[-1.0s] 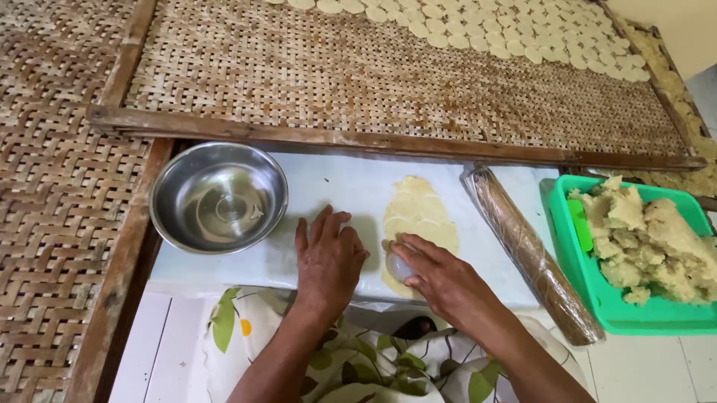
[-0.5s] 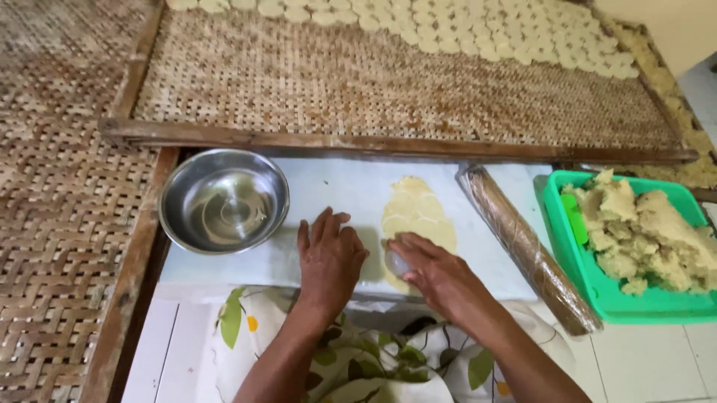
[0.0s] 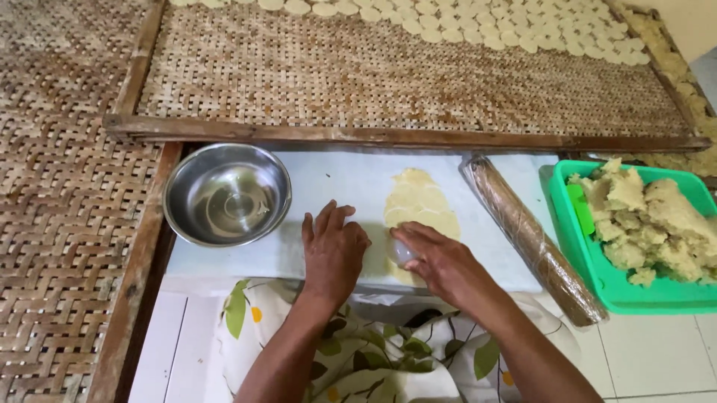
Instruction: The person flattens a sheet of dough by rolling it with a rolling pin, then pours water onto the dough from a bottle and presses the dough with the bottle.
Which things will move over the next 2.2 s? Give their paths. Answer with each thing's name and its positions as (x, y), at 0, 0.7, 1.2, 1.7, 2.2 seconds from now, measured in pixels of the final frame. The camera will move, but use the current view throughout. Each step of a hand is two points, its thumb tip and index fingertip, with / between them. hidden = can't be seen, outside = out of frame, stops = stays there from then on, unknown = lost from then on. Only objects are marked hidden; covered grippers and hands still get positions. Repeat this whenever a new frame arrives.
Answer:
small translucent plastic bottle used as a dough cutter: (401, 250) (471, 226) (435, 252) stops
right hand: (405, 269)/(389, 233) (472, 243)/(471, 201) (441, 268)/(430, 230) stops

